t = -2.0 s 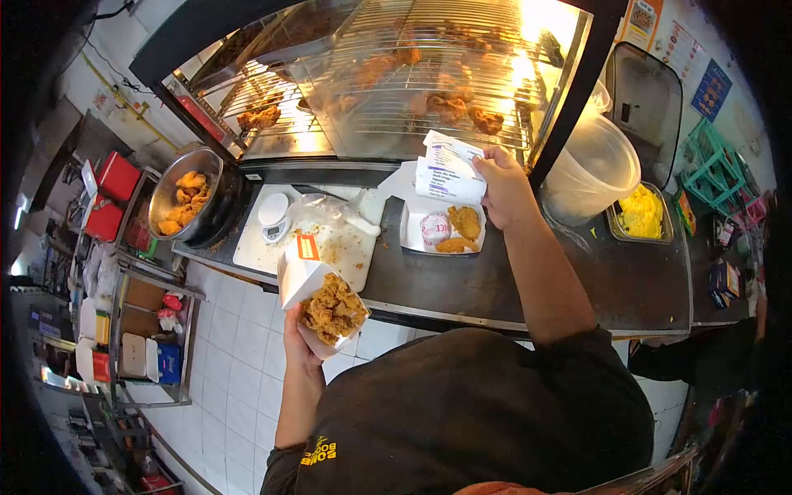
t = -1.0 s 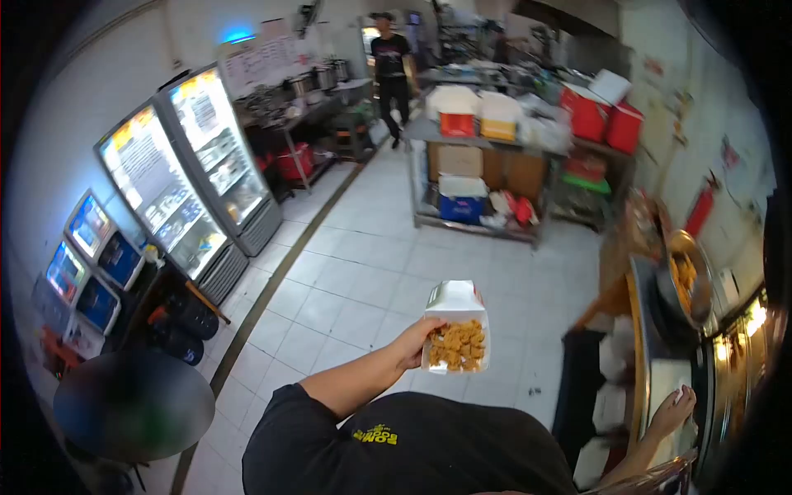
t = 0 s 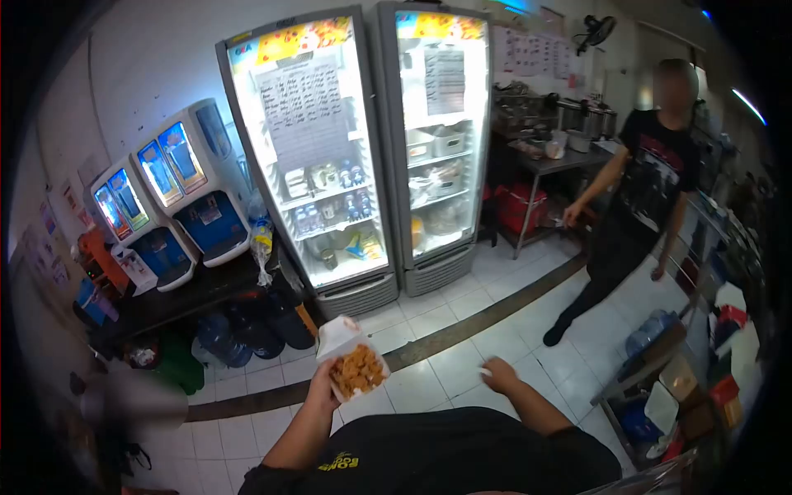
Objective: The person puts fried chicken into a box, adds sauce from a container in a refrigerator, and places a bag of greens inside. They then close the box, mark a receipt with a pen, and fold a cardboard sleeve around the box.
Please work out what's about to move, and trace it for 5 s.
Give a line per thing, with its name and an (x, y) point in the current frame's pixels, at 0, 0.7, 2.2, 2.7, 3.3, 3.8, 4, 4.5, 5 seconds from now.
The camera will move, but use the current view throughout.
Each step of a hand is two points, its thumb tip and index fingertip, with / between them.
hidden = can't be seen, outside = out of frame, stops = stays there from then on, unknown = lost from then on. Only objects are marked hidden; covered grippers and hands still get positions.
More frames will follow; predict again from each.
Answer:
paper box of fried chicken bites: (355, 368) (352, 203) (447, 151) (439, 130) (432, 130) (432, 133) (434, 132) (451, 129) (456, 127)
glass refrigerator door: (439, 139) (423, 114) (536, 108) (492, 60) stops
steel container lid: hidden hidden (436, 48) (436, 48) (426, 40) (406, 55) stops
left hand: (335, 357)/(351, 352) (339, 193)/(349, 200) (434, 136)/(446, 149) (428, 117)/(437, 128) (420, 121)/(430, 128) (420, 122)/(430, 130) (422, 121)/(432, 129) (437, 119)/(446, 126) (442, 118)/(450, 125)
right hand: (482, 377)/(483, 369) (391, 124)/(402, 124) (563, 146)/(561, 146) (449, 56)/(447, 49) (437, 39)/(437, 38) (407, 51)/(409, 51) (412, 44)/(417, 44) (439, 47)/(443, 48) (434, 40)/(436, 42)

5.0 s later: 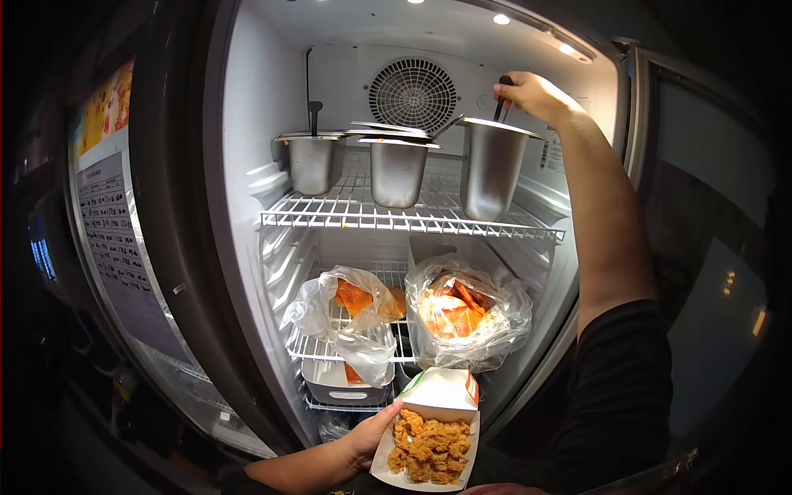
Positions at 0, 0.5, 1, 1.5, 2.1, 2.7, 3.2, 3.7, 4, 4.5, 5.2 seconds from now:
paper box of fried chicken bites: (429, 441) (428, 435) (423, 437) (417, 440) (411, 441) (415, 442) (414, 441) (413, 439) (412, 438) (415, 437) (419, 435)
black sauce ladle: (501, 105) (513, 110) (525, 113) (514, 99) (501, 101) (507, 103) (513, 109) (510, 114) (514, 114) (505, 108) (546, 93)
left hand: (404, 400)/(427, 410) (404, 391)/(425, 405) (403, 390)/(425, 402) (399, 393)/(419, 408) stops
right hand: (496, 91)/(501, 101) (514, 87)/(516, 100) (554, 93)/(550, 100) (575, 94)/(571, 101) (492, 104)/(502, 113) (500, 88)/(507, 106) (514, 83)/(516, 100) (510, 98)/(507, 111) (530, 96)/(527, 103) (569, 114)/(565, 116) (611, 121)/(613, 124)

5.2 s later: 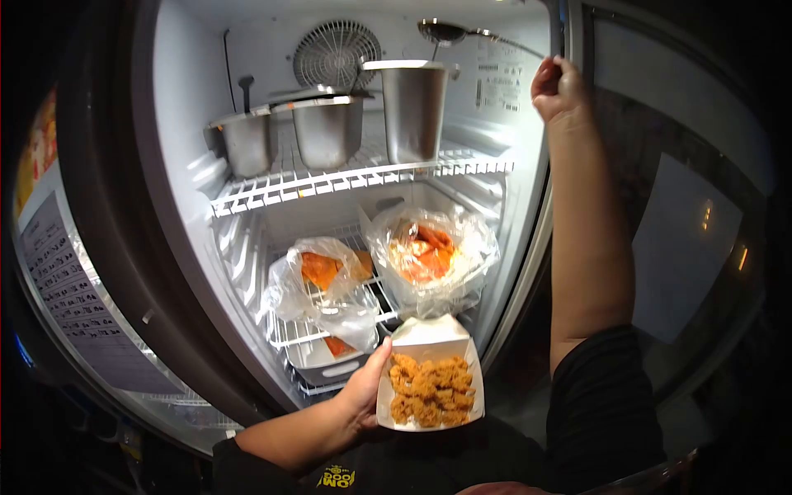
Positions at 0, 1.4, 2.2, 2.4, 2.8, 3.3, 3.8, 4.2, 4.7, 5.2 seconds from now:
paper box of fried chicken bites: (431, 385) (444, 371) (447, 375) (449, 376) (451, 377) (452, 379) (452, 383) (449, 379) stops
black sauce ladle: (485, 35) (516, 338) (508, 364) (503, 351) (514, 363) (501, 358) (504, 348) (510, 346) (476, 376) (509, 341)
left hand: (392, 338)/(431, 346) (413, 325)/(449, 335) (415, 330)/(448, 338) (415, 332)/(448, 340) (418, 332)/(452, 343) (418, 334)/(451, 345) (415, 337)/(448, 346) (412, 331)/(444, 340) (412, 330)/(445, 341) (414, 324)/(447, 337)
right hand: (550, 56)/(552, 58) (612, 321)/(587, 318) (613, 357)/(587, 349) (614, 357)/(588, 345) (629, 377)/(603, 362) (601, 380)/(580, 362) (603, 374)/(584, 354) (617, 366)/(592, 350) (587, 387)/(563, 370) (609, 301)/(584, 308)

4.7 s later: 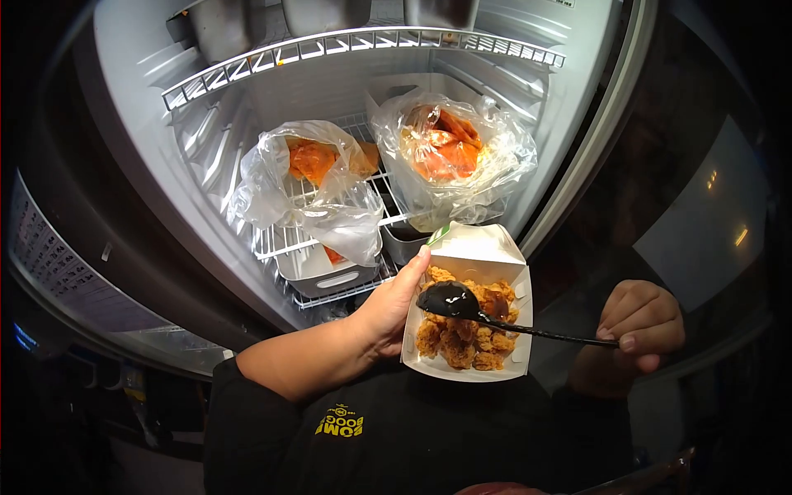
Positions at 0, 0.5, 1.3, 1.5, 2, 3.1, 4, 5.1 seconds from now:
paper box of fried chicken bites: (467, 312) (468, 310) (464, 306) (466, 307) (440, 310) hidden (438, 287) (432, 296)
black sauce ladle: (514, 328) (554, 279) (537, 244) (598, 139) hidden outside outside (600, 137)
left hand: (427, 245)/(467, 261) (430, 237)/(470, 257) (425, 237)/(464, 261) (432, 239)/(468, 262) (401, 247)/(441, 267) unknown
right hand: (649, 377)/(626, 345) (684, 264)/(655, 262) (616, 219)/(601, 232) (685, 163)/(675, 167) unknown

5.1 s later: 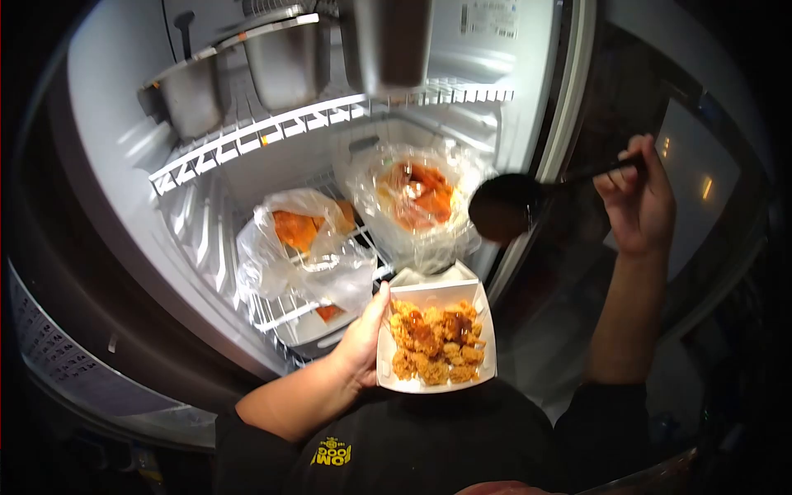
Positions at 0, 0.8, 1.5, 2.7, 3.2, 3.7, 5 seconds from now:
paper box of fried chicken bites: (436, 335) (455, 344) (461, 351) (438, 366) (394, 401) (509, 441) hidden
glass refrigerator door: (674, 192) (674, 192) (674, 192) (674, 192) (674, 192) (634, 205) (402, 467)
black sauce ladle: (559, 184) (499, 340) (540, 299) outside outside hidden hidden
left hand: (388, 282)/(439, 291) (404, 291)/(449, 294) (406, 303)/(450, 301) (386, 323)/(434, 323) (339, 365)/(390, 363) (465, 428)/(499, 406) unknown
right hand: (653, 139)/(641, 154) (648, 333)/(618, 307) (676, 265)/(645, 254) (629, 1)/(613, 3) unknown

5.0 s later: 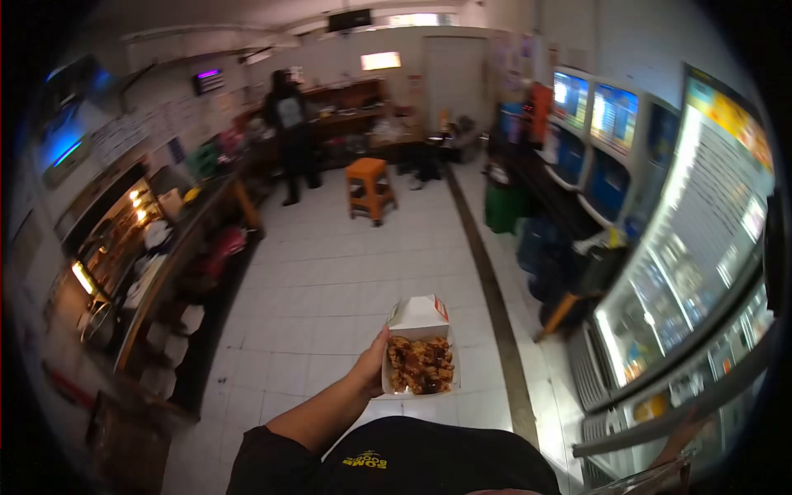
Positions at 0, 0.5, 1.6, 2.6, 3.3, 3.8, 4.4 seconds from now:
paper box of fried chicken bites: (418, 359) (309, 277) (221, 202) (199, 205) (195, 200) stops
white printed receipt: hidden hidden (161, 238) (161, 238) (161, 238) (162, 237) (175, 203)
glass refrigerator door: (693, 415) hidden hidden hidden hidden (190, 166) hidden
left hand: (388, 325)/(419, 333) (278, 262)/(302, 257) (205, 198)/(214, 199) (188, 202)/(191, 208) (190, 203)/(187, 200) (162, 231)/(156, 238) (173, 199)/(170, 201)
right hand: (693, 411)/(708, 415) (479, 341)/(486, 350) (331, 211)/(336, 214) (199, 195)/(199, 199) (196, 195)/(192, 196) (195, 188)/(192, 188) (183, 187)/(180, 186)

